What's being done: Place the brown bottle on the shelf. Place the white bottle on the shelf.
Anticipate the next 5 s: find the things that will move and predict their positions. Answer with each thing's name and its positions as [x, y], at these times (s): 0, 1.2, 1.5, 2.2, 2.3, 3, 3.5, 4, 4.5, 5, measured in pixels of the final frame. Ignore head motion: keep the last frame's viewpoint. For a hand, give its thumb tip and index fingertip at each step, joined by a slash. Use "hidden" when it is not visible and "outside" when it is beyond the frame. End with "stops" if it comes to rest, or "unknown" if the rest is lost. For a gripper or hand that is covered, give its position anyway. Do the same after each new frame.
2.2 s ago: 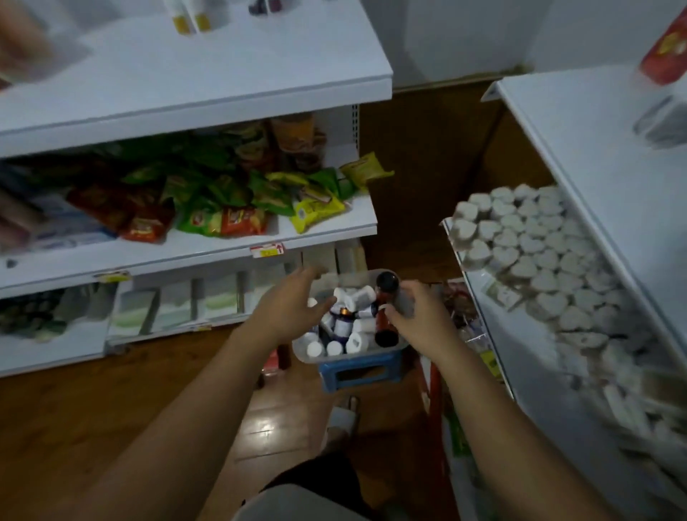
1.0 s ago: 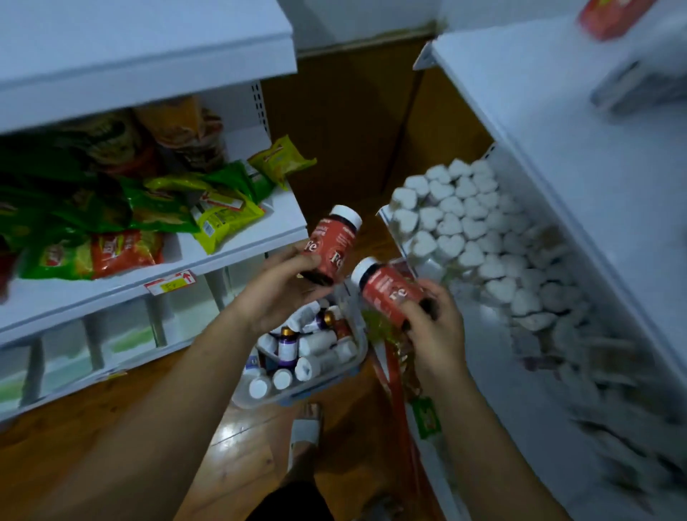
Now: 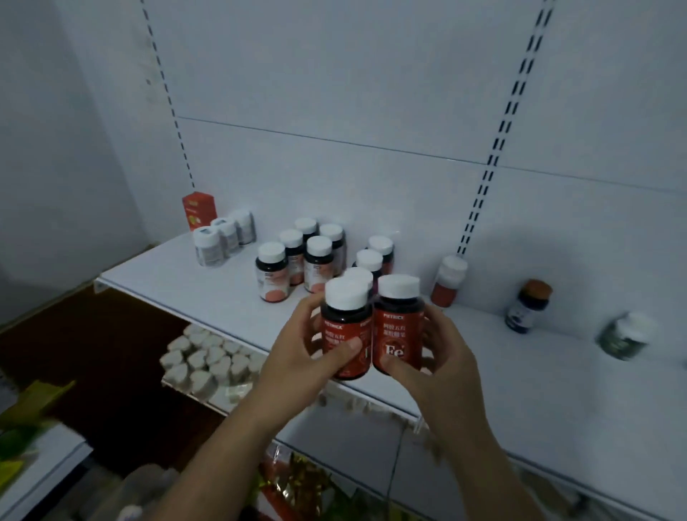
brown bottle with red Fe label: [347, 329] [401, 310] [400, 295] [397, 284] [398, 284] [393, 286] stops
brown bottle with red Fe label: [398, 324] [418, 284] [417, 272] [409, 264] [411, 264] [406, 260] stops
white bottle with wide cap: hidden hidden hidden hidden hidden hidden outside outside outside [79, 445]
left hand: [359, 341]/[338, 293] [412, 339]/[405, 298] [409, 330]/[411, 297] [416, 302]/[414, 285] [415, 301]/[415, 286] [195, 324]/[177, 289] outside outside outside outside/[1, 456]
right hand: [382, 360]/[413, 302] [413, 300]/[420, 282] [406, 290]/[413, 271] [398, 296]/[408, 274] [403, 290]/[406, 278] [234, 321]/[235, 275] [83, 513]/[86, 477] outside outside [108, 415]/[103, 417]

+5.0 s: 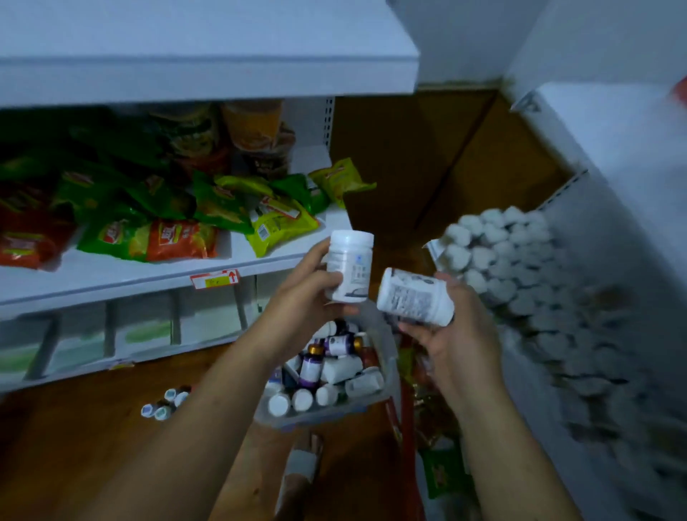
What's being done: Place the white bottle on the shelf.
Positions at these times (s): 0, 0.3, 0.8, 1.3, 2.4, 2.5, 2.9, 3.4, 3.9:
white bottle with wide cap: [349, 265] [578, 274] outside outside outside outside outside outside outside
white bottle with wide cap: [415, 298] outside hidden hidden outside outside outside outside outside
left hand: [342, 278]/[350, 241] [565, 260]/[574, 223] unknown
right hand: [444, 284]/[434, 277] outside unknown

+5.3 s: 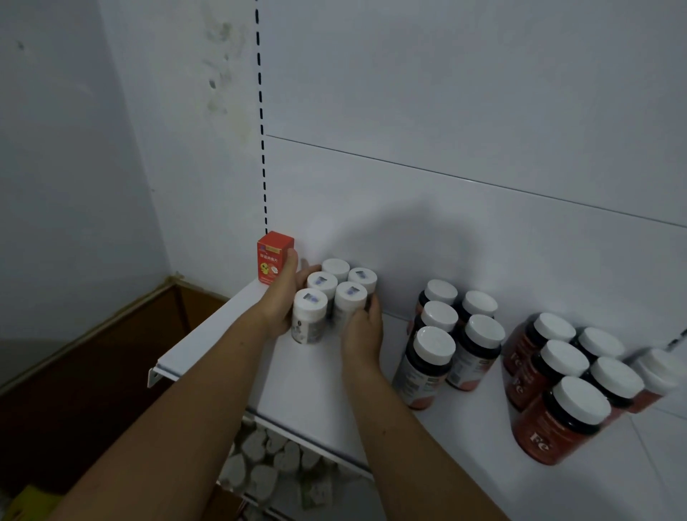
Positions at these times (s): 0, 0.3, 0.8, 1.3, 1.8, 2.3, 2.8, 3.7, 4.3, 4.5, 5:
white bottle with blue and red label: hidden hidden hidden outside outside outside outside outside [611, 504] outside hidden
left hand: [293, 252]/[331, 272] [288, 252]/[326, 272] [149, 465]/[124, 404] outside outside outside outside outside/[328, 469] [588, 506]/[559, 432] outside unknown
right hand: [352, 304]/[361, 281] [356, 308]/[363, 286] [209, 449]/[239, 362] outside outside outside outside [447, 505]/[452, 417] outside/[676, 484] outside unknown

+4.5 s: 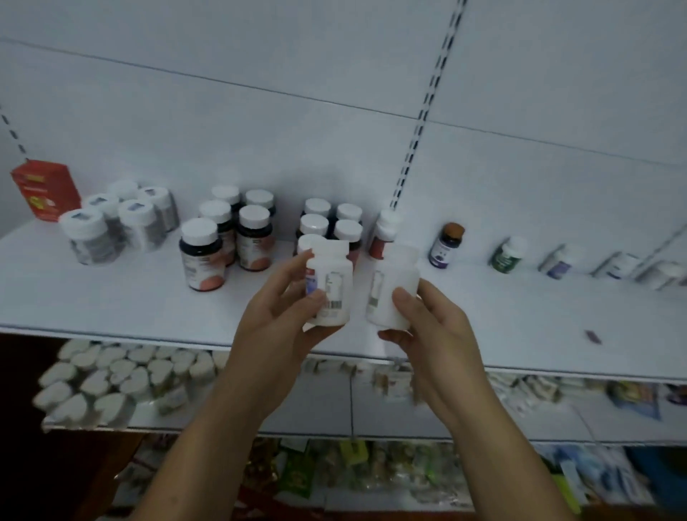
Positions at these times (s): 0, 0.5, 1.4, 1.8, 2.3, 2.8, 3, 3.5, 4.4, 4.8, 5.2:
white bottle with blue and red label: [328, 284] [617, 369] outside outside outside outside outside outside [596, 286] stops
white bottle with blue and red label: [393, 286] outside outside outside outside outside outside outside [596, 278] [590, 271] [581, 269]
left hand: [319, 296]/[314, 258] [584, 369]/[578, 329] outside outside outside outside outside outside/[682, 302] [595, 301]/[578, 277] [597, 295]/[593, 275] [597, 300]/[592, 270]
right hand: [399, 292]/[389, 273] outside/[666, 373] outside outside outside outside outside outside [588, 283]/[586, 269] [585, 286]/[585, 271] [585, 283]/[580, 271]

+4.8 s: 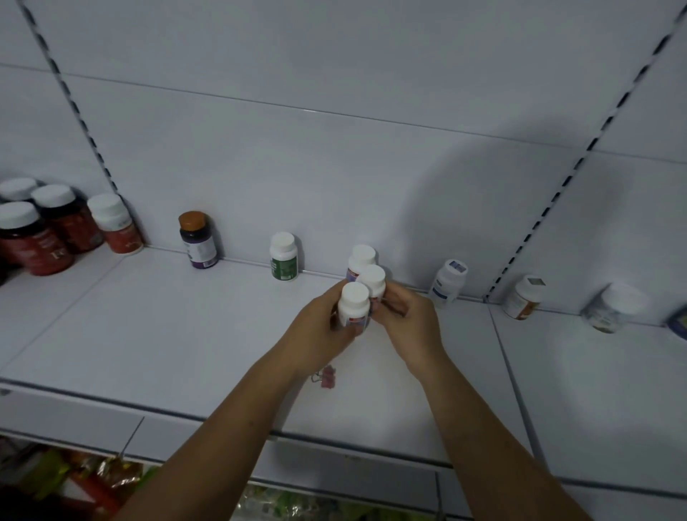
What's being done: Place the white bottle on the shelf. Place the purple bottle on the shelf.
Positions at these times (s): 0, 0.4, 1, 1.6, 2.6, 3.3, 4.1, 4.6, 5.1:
white bottle with blue and red label: [372, 286] [363, 282] [360, 280] [359, 287] stops
left hand: [363, 320]/[366, 291] [363, 328]/[364, 285] [358, 329]/[357, 287] [312, 340]/[282, 280] unknown
right hand: [371, 307]/[368, 285] [371, 302]/[364, 285] [370, 301]/[366, 282] [367, 339]/[370, 291] unknown

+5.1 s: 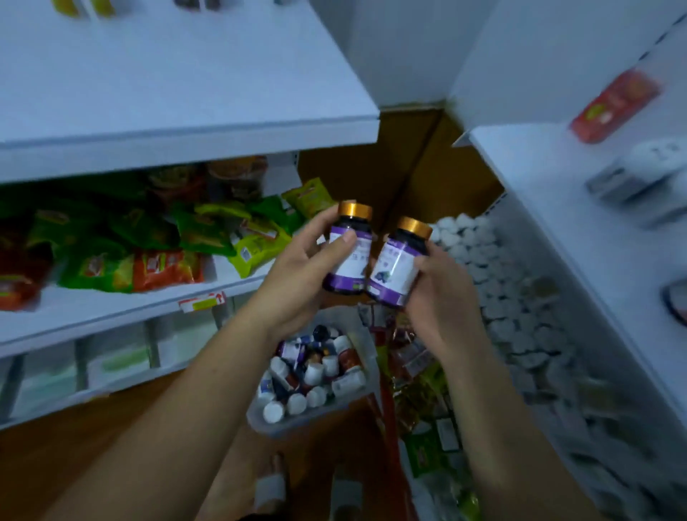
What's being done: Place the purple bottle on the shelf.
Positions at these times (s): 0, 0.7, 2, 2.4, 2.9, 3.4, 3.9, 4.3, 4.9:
purple bottle with gold cap: [348, 248] outside hidden hidden hidden hidden hidden hidden hidden
purple bottle with gold cap: [398, 262] outside hidden hidden hidden hidden hidden hidden hidden
left hand: [358, 236]/[350, 211] outside unknown
right hand: [409, 261]/[396, 242] outside unknown

